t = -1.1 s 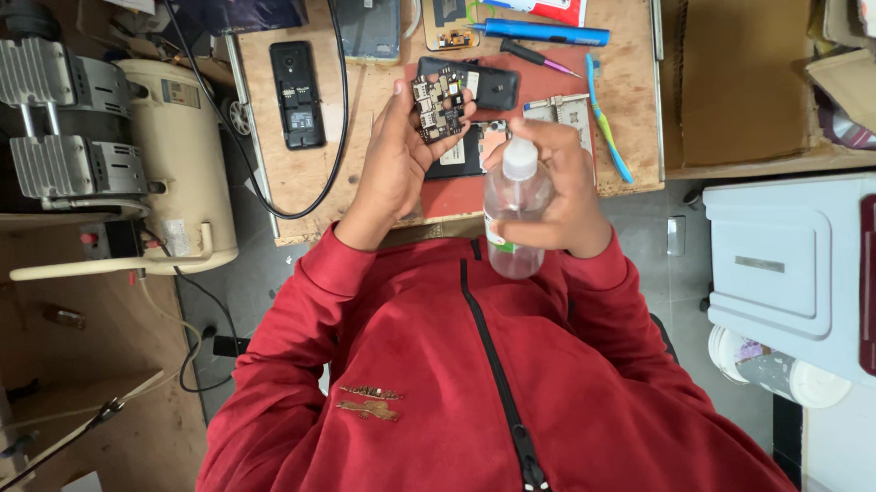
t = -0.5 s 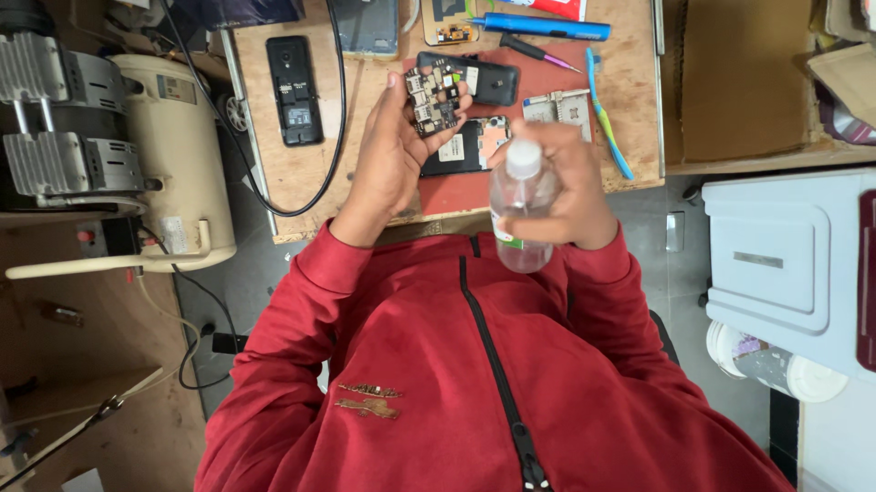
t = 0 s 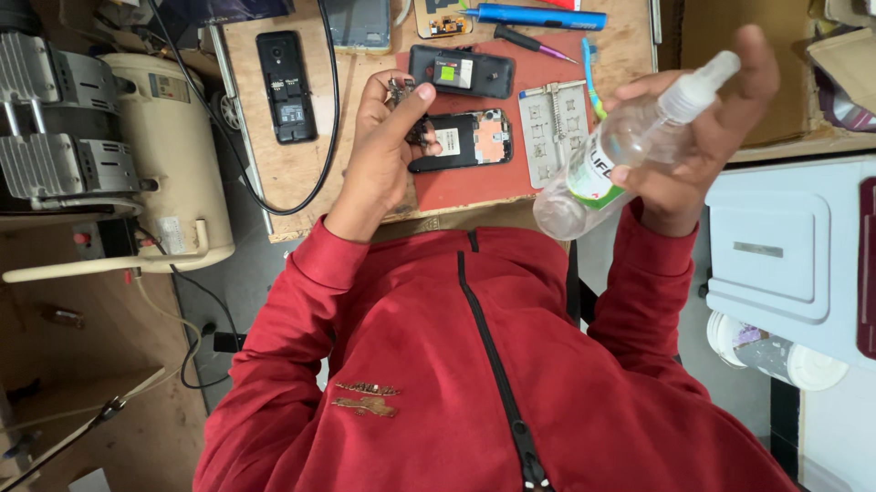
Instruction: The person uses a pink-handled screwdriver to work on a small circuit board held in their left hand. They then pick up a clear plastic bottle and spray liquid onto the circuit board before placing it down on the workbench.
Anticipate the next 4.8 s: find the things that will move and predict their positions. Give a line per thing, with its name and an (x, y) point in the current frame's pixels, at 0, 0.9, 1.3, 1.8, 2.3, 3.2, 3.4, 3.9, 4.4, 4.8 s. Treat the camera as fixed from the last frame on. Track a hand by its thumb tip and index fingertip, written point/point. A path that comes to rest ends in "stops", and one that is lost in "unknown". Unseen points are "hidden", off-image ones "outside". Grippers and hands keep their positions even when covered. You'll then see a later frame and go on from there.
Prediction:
clear plastic spray bottle: (619, 154) (562, 194) (567, 207) (550, 217) (537, 217) (500, 217) (490, 222) (489, 215) (492, 207) (480, 218)
left hand: (422, 90)/(410, 85) (358, 64)/(432, 52) (354, 64)/(431, 48) (357, 62)/(435, 53) (344, 61)/(433, 43) stops
right hand: (601, 165)/(669, 64) (528, 189)/(565, 111) (536, 214)/(553, 137) (519, 217)/(545, 139) (507, 210)/(536, 130) (470, 201)/(505, 126) (458, 211)/(482, 137) (458, 202)/(491, 128) (464, 188)/(505, 113) (447, 209)/(474, 134)

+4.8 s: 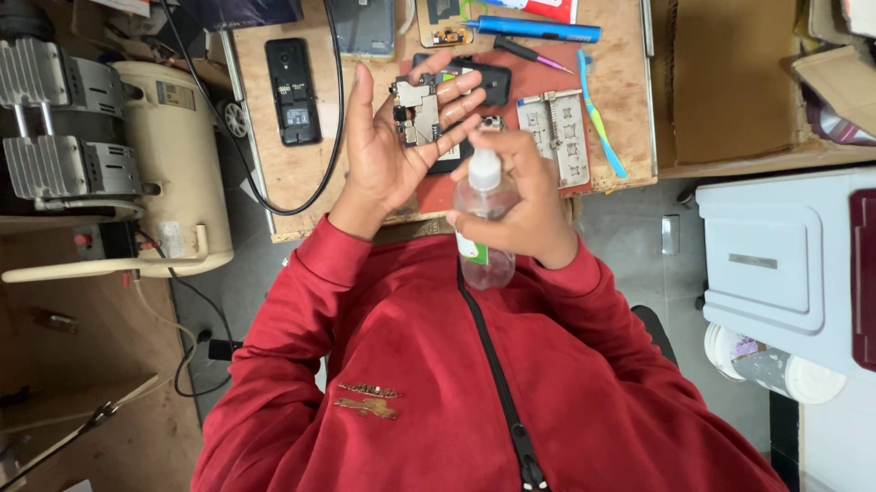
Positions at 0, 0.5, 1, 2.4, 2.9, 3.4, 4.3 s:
small phone circuit board: (416, 111) (413, 109) (412, 110) (447, 129) (463, 128) (461, 132) (402, 89)
clear plastic spray bottle: (486, 223) (490, 221) (503, 221) hidden hidden hidden outside
left hand: (354, 68)/(448, 54) (351, 66)/(444, 53) (348, 68)/(444, 56) (458, 162)/(446, 98) (469, 158)/(454, 84) (461, 165)/(450, 90) (429, 107)/(377, 67)
right hand: (453, 214)/(481, 141) (456, 202)/(488, 139) (472, 211)/(499, 138) unknown

